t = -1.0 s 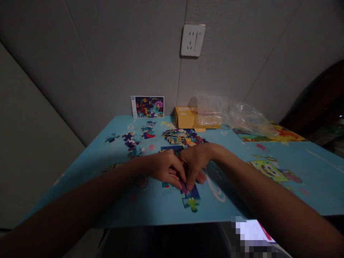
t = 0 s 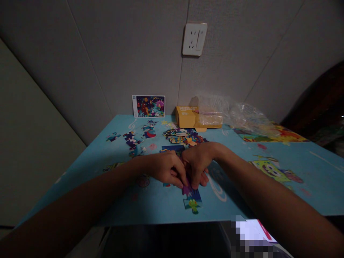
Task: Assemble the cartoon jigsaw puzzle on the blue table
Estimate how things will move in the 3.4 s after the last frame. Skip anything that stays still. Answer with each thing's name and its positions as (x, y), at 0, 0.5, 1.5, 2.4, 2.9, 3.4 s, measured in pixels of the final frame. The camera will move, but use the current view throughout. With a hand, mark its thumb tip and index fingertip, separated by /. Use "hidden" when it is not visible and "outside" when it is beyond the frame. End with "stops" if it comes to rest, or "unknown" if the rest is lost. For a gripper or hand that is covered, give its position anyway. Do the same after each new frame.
left hand: (182, 189)/(187, 191) (182, 188)/(182, 189) (183, 176)/(172, 169) (178, 141)/(166, 151) (166, 130)/(172, 137) (166, 122)/(174, 117)
right hand: (193, 198)/(195, 189) (193, 198)/(196, 188) (179, 172)/(181, 173) (164, 150)/(175, 156) (162, 145)/(172, 154) (168, 131)/(168, 150)

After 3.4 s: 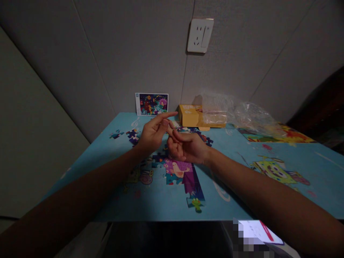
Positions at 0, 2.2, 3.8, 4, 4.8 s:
right hand: (172, 129)/(171, 148) (178, 136)/(170, 130) (178, 136)/(169, 137) (178, 135)/(170, 137) (183, 136)/(171, 126)

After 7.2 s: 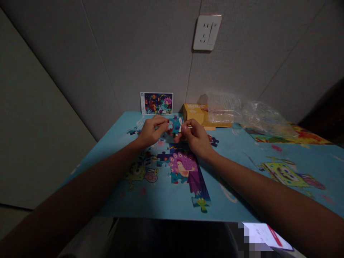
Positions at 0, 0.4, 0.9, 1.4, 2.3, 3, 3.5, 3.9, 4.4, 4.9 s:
teal puzzle piece with white and red marks: (175, 126) (174, 129) (171, 132) (172, 134) (173, 136) (173, 140) (174, 142) (173, 148) (176, 166) (169, 143)
left hand: (168, 124)/(171, 129) (161, 126)/(170, 120) (164, 132)/(166, 132) unknown
right hand: (181, 125)/(182, 129) (179, 127)/(181, 131) (175, 132)/(177, 134) (174, 134)/(177, 136) (173, 136)/(178, 140) (175, 132)/(179, 140) (174, 133)/(181, 142) (173, 145)/(183, 148) (174, 160)/(173, 159) (174, 139)/(173, 139)

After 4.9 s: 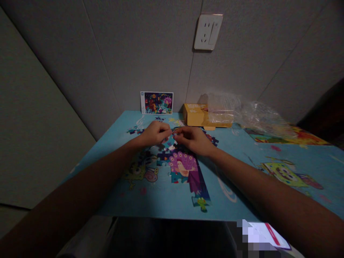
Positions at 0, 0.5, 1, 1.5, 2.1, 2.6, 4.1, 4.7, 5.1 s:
teal puzzle piece with white and red marks: (169, 143) (154, 127) (153, 128) (152, 129) (152, 129) hidden hidden hidden hidden
light blue and white puzzle piece: hidden hidden hidden hidden hidden hidden (161, 137) (179, 130) (181, 132)
left hand: (172, 133)/(164, 141) (150, 120)/(151, 127) unknown
right hand: (174, 139)/(173, 139) (179, 134)/(178, 136) (180, 135)/(179, 137) (180, 135)/(179, 138) (179, 136)/(178, 138) (179, 137)/(177, 139) (172, 143)/(173, 144) (182, 124)/(185, 135) (190, 118)/(186, 133)

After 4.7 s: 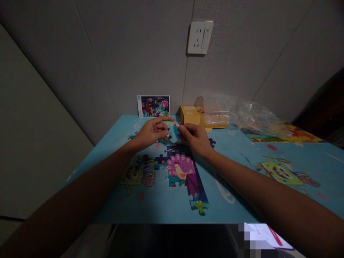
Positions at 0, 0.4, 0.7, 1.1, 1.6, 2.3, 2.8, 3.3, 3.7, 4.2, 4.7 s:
light blue and white puzzle piece: (175, 133) (178, 135) (176, 134) (171, 157) (172, 171) (172, 172) (171, 171) (172, 171) (172, 172) (178, 190) (179, 198)
left hand: (171, 134)/(173, 125) (174, 138)/(169, 133) (173, 138)/(168, 133) (174, 153)/(164, 154) (171, 165)/(165, 167) (169, 166)/(166, 168) (168, 166)/(165, 168) (168, 166)/(166, 168) (168, 167)/(167, 169) (170, 168)/(170, 172) (171, 174)/(170, 172)
right hand: (178, 126)/(181, 138) (186, 121)/(183, 136) (181, 125)/(185, 138) (170, 145)/(182, 153) (174, 166)/(183, 171) (174, 166)/(183, 171) (175, 163)/(184, 171) (175, 158)/(183, 169) (176, 166)/(184, 171) (181, 185)/(187, 184) (184, 195)/(189, 188)

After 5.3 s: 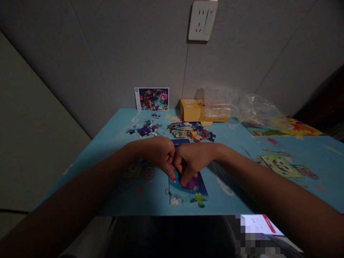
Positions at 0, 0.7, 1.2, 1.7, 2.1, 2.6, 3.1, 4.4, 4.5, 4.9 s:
dark multicolored puzzle piece: hidden hidden (186, 125) (189, 125) (178, 125) (179, 126) (177, 124) (176, 124) hidden hidden
left hand: (174, 180)/(165, 166) (175, 169)/(164, 161) (153, 120)/(148, 129) (149, 120)/(147, 128) (169, 129)/(170, 125) (175, 142)/(178, 129) (173, 134)/(176, 125) (167, 130)/(174, 118) (158, 126)/(163, 114) (155, 134)/(159, 127)
right hand: (183, 189)/(186, 180) (177, 182)/(183, 173) (189, 117)/(194, 127) (195, 116)/(198, 126) (188, 125)/(189, 124) (182, 134)/(183, 130) (179, 131)/(180, 126) (180, 129)/(181, 118) (178, 135)/(179, 124) (178, 138)/(178, 128)

